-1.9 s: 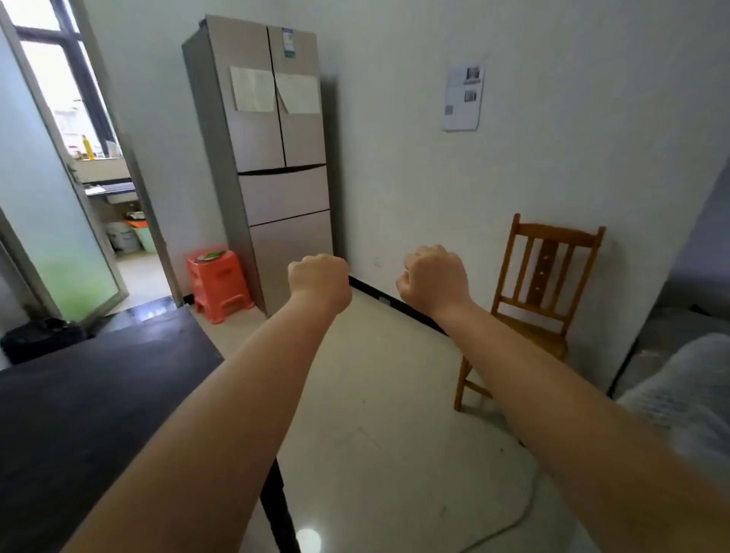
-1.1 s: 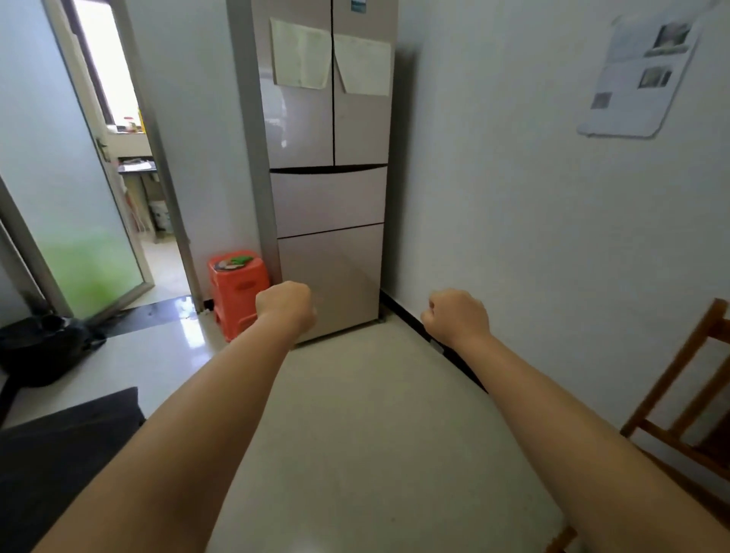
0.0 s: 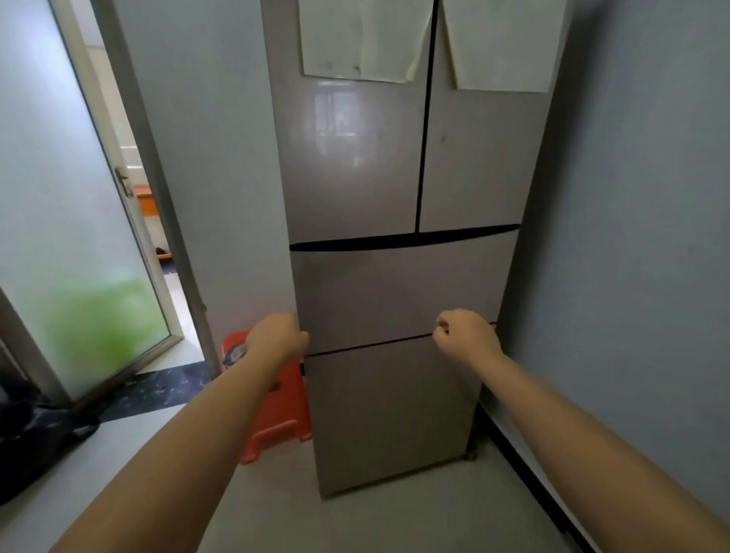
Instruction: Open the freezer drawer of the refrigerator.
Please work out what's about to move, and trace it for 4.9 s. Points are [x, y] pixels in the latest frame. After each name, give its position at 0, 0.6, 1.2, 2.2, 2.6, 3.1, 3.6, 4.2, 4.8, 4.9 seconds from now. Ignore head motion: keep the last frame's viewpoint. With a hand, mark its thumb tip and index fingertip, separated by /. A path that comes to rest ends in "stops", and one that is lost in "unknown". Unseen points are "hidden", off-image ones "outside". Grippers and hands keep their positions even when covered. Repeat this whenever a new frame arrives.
freezer compartment door: [403, 292] [403, 292] [403, 308] [475, 362] [568, 364] [602, 344] [561, 373] stops
left hand: [298, 334]/[289, 334] [312, 245]/[297, 246] [296, 251]/[291, 260] [422, 293]/[422, 285] [585, 291]/[590, 277] [636, 297]/[654, 276] [520, 265]/[514, 265] [380, 276]/[378, 277] [371, 277]/[377, 270] [372, 274]/[372, 272]
right hand: [440, 323]/[439, 326] [381, 246]/[374, 241] [355, 238]/[339, 224] [484, 302]/[481, 301] [648, 320]/[642, 308] outside [611, 281]/[609, 284] [434, 266]/[429, 267] [416, 269]/[408, 265] [416, 268]/[409, 269]

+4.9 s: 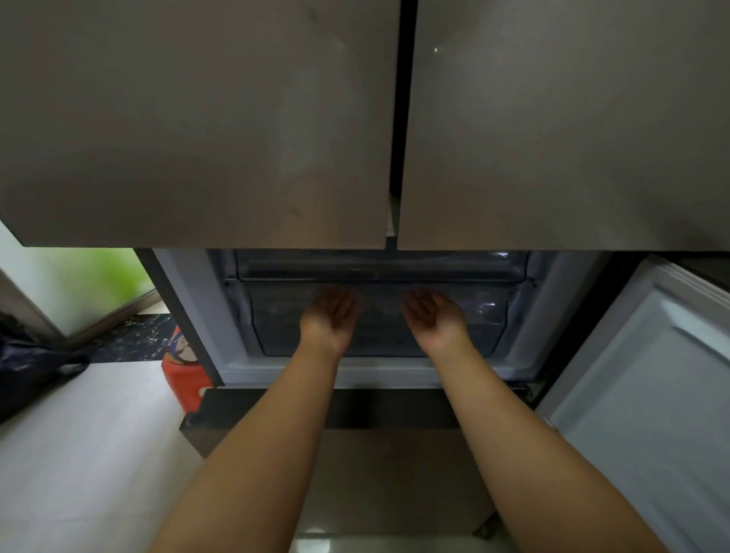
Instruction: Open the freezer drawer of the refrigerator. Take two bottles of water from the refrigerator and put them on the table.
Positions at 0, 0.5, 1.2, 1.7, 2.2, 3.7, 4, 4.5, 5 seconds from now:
clear plastic freezer drawer: [376, 319] [378, 320] [381, 341] [381, 395] [367, 452] [391, 445] stops
water bottle with red and white label: hidden hidden hidden [453, 378] [453, 378] [453, 378] [465, 384] [479, 364] [483, 384]
water bottle with red and white label: hidden hidden hidden [521, 380] [521, 380] [521, 380] [540, 387] stops
left hand: [328, 299]/[339, 288] [329, 298]/[333, 295] [328, 317]/[337, 306] [315, 399]/[330, 408] [293, 467]/[302, 492] [443, 347]/[428, 339] [455, 322]/[422, 337] [450, 309]/[451, 324] [406, 308]/[408, 319]
right hand: [429, 297]/[418, 292] [437, 293]/[420, 292] [443, 317]/[430, 317] [467, 401]/[449, 412] [472, 474]/[451, 489] [514, 346]/[500, 327] [497, 332]/[489, 324] [467, 342]/[471, 340] [462, 316]/[476, 315]

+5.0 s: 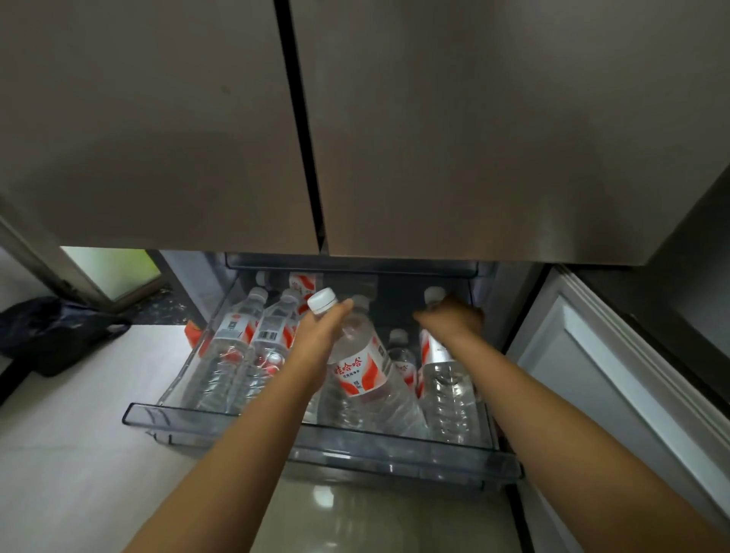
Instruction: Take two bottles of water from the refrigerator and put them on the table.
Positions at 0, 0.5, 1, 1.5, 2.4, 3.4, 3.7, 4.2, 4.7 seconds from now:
water bottle with red and white label: [367, 371] [343, 423] hidden hidden hidden hidden hidden hidden hidden
water bottle with red and white label: [445, 371] [426, 418] hidden hidden hidden hidden hidden hidden hidden
left hand: [350, 302]/[354, 311] [349, 315]/[344, 315] outside unknown
right hand: [414, 307]/[433, 306] [393, 324]/[403, 309] outside unknown

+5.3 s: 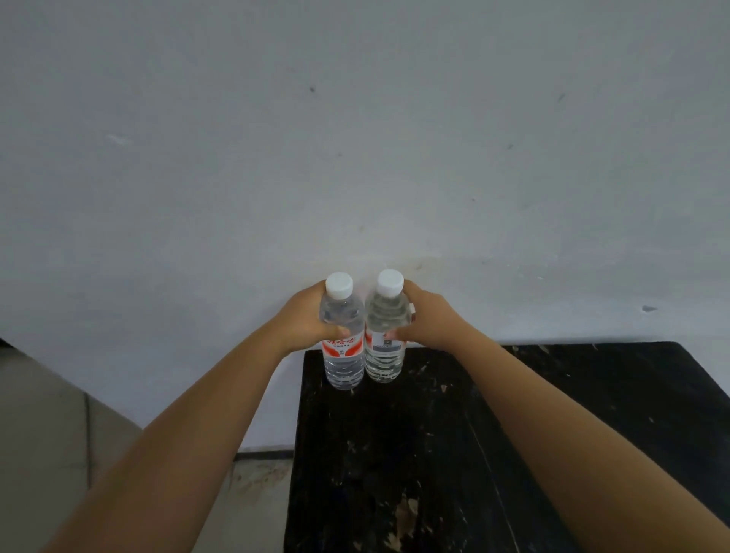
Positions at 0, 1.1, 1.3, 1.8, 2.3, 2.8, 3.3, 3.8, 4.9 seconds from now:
left hand: [350, 331]/[345, 285] outside unknown

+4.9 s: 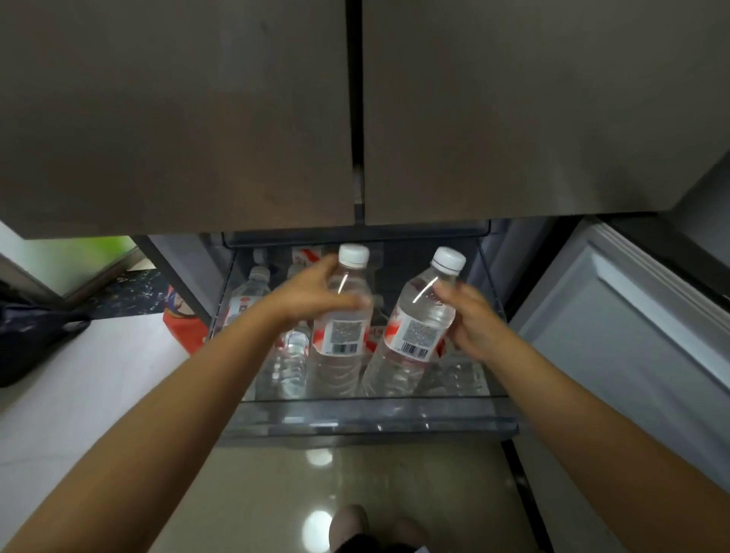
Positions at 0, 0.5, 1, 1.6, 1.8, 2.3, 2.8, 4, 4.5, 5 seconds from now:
water bottle with red and white label: [341, 325] [288, 364] outside hidden hidden hidden hidden hidden hidden hidden
water bottle with red and white label: [413, 328] [392, 346] outside hidden hidden hidden hidden hidden hidden hidden
left hand: [372, 303]/[364, 268] [275, 310]/[271, 312] outside unknown
right hand: [412, 282]/[417, 282] [362, 302]/[366, 300] outside unknown

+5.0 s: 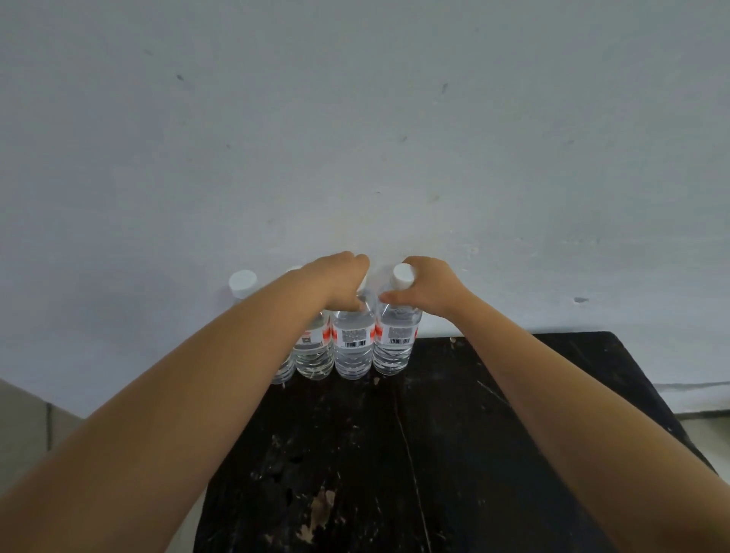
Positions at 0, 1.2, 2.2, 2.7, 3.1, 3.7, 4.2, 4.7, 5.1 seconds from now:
water bottle with red and white label: [354, 328] outside hidden hidden hidden hidden hidden hidden hidden
water bottle with red and white label: [397, 323] outside hidden hidden hidden hidden hidden hidden hidden
left hand: [366, 303]/[361, 272] [723, 454]/[638, 386] unknown
right hand: [378, 297]/[393, 281] outside unknown

